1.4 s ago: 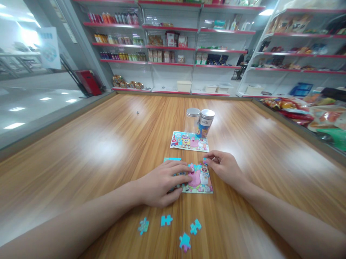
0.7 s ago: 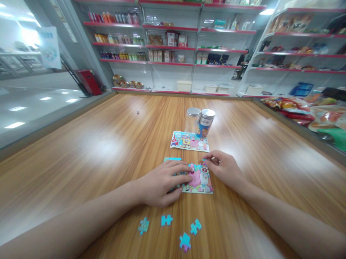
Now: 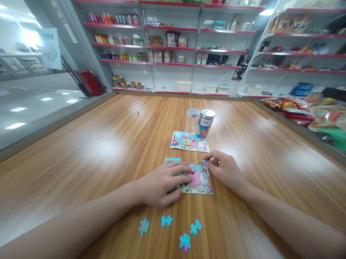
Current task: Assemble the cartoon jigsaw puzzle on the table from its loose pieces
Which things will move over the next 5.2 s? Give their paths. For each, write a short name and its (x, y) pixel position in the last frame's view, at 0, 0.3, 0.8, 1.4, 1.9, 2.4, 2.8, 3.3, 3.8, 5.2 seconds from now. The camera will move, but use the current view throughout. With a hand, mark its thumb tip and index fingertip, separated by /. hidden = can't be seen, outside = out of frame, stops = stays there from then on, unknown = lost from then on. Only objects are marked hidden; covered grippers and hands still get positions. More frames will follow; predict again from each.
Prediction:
turquoise puzzle piece with pink tab: (185, 242) (185, 242) (185, 242) (185, 241) (182, 241) (186, 240) (189, 230) (197, 170) (201, 170) (201, 172)
left hand: (180, 190)/(195, 182) (180, 191)/(195, 183) (180, 190)/(195, 183) (181, 191)/(195, 183) (180, 191)/(195, 183) (181, 190)/(195, 183) (181, 191)/(195, 183) (180, 191)/(195, 184) (179, 196)/(195, 190) (180, 195)/(196, 189)
right hand: (207, 161)/(204, 161) (207, 162)/(203, 162) (206, 167)/(201, 166) (190, 258)/(191, 235) (189, 246)/(189, 235) (189, 254)/(186, 237) (188, 243)/(188, 228) (198, 173)/(198, 174) (201, 165)/(201, 165) (203, 164)/(202, 167)

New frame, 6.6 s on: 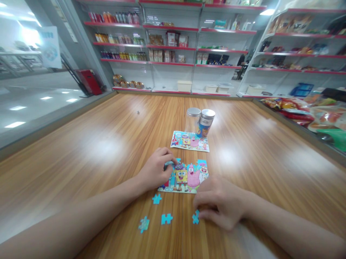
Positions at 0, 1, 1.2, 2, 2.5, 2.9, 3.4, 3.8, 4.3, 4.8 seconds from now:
partly assembled cartoon jigsaw puzzle: (184, 176) (184, 176) (184, 176) (184, 176) (184, 176) (184, 176) (184, 176) (190, 180) stops
turquoise notched puzzle piece: (196, 217) (195, 209) (197, 211) (197, 212) (198, 209) (194, 179) (199, 163) (201, 161) (199, 165) (200, 165)
left hand: (170, 165)/(177, 165) (170, 164)/(177, 166) (170, 164)/(177, 165) (171, 164)/(178, 166) (170, 164)/(177, 166) (171, 165)/(178, 166) (174, 170)/(183, 169) (176, 189)/(195, 187) (176, 191)/(195, 190) (176, 191)/(194, 190)
right hand: (203, 214)/(198, 216) (204, 211)/(198, 207) (205, 211)/(200, 208) (208, 210)/(201, 213) (203, 209)/(200, 212) (199, 181)/(193, 181) (200, 165)/(197, 162) (203, 160)/(201, 159) (202, 163)/(199, 162) (202, 163)/(199, 162)

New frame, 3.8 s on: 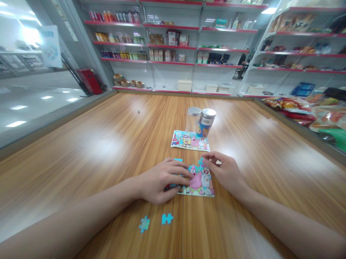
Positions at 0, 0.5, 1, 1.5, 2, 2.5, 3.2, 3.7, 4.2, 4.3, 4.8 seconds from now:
turquoise H-shaped puzzle piece: (167, 219) (167, 219) (167, 219) (167, 219) (167, 219) (167, 219) (167, 219) (167, 219) (167, 219) (167, 219) (171, 212)
left hand: (176, 188)/(196, 186) (176, 191)/(196, 189) (176, 190)/(195, 189) (177, 191)/(194, 189) (176, 190)/(195, 189) (176, 190)/(195, 189) (176, 190)/(195, 189) (177, 191)/(195, 189) (173, 167)/(180, 170) stops
right hand: (203, 160)/(202, 158) (202, 163)/(200, 162) (203, 162)/(200, 162) (203, 163)/(199, 163) (206, 162)/(199, 163) (206, 165)/(198, 163) (208, 165)/(200, 162) (207, 167)/(200, 162) (209, 166)/(200, 162) (207, 170)/(197, 168) (189, 233)/(177, 231)

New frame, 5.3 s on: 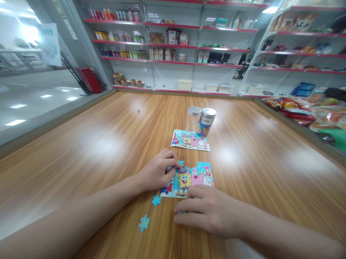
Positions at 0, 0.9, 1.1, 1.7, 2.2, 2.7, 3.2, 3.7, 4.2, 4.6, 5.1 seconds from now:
partly assembled cartoon jigsaw puzzle: (188, 180) (188, 180) (188, 180) (191, 185) (191, 186) (191, 186) (191, 186) (190, 185) stops
turquoise H-shaped puzzle piece: (178, 213) (189, 212) (190, 194) (196, 167) stops
turquoise puzzle piece with yellow-green pattern: (144, 223) (144, 223) (144, 223) (144, 223) (144, 223) (144, 223) (144, 223) (144, 223) (144, 223) (143, 223) (171, 223)
left hand: (174, 168)/(182, 170) (174, 169)/(183, 171) (174, 169)/(183, 171) (178, 184)/(193, 181) (178, 185)/(194, 182) (178, 185)/(193, 181) (178, 185)/(194, 181) (177, 177)/(190, 176) (181, 176)/(190, 177) (181, 176)/(189, 176) (179, 176)/(190, 169)
right hand: (186, 220)/(178, 220) (193, 213)/(188, 214) (193, 193)/(189, 197) (199, 166)/(194, 167) (197, 169)/(192, 167) (197, 167)/(194, 166) (198, 166)/(192, 166) (200, 174)/(191, 175) outside/(150, 247) (170, 257)/(154, 238) (173, 243)/(171, 218)

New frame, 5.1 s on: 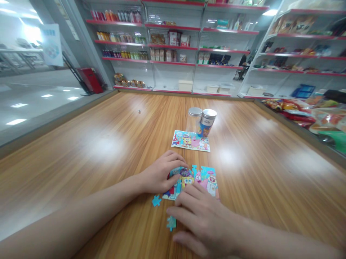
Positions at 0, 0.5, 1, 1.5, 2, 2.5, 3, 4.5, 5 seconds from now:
turquoise puzzle piece with yellow-green pattern: (171, 223) (171, 223) (175, 221) (195, 167) (195, 168) (192, 170) (191, 170) stops
right hand: (173, 243)/(171, 218) (174, 228)/(179, 222) (181, 217)/(184, 219) (198, 165)/(195, 163) (198, 165)/(195, 165) (197, 167)/(194, 166) (195, 169)/(191, 168) (195, 170)/(190, 170) (201, 171)/(190, 170)

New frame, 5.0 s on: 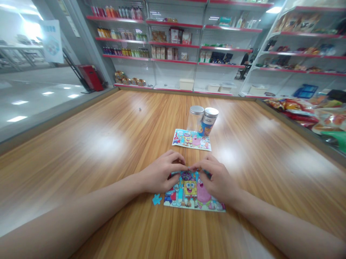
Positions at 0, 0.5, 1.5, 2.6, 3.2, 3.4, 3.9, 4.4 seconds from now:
plain turquoise puzzle piece: (157, 199) (157, 199) (174, 232) (202, 162) (198, 165) stops
left hand: (179, 175)/(192, 171) (180, 172)/(190, 170) (179, 170)/(188, 162) (180, 171)/(190, 165) (182, 175)/(192, 167) (186, 181)/(193, 170) stops
right hand: (203, 170)/(191, 169) (176, 253)/(161, 213) (175, 238)/(178, 226) (205, 156)/(200, 157) (198, 161)/(196, 161) (198, 162)/(195, 162) (199, 162)/(196, 163) (199, 164)/(194, 164)

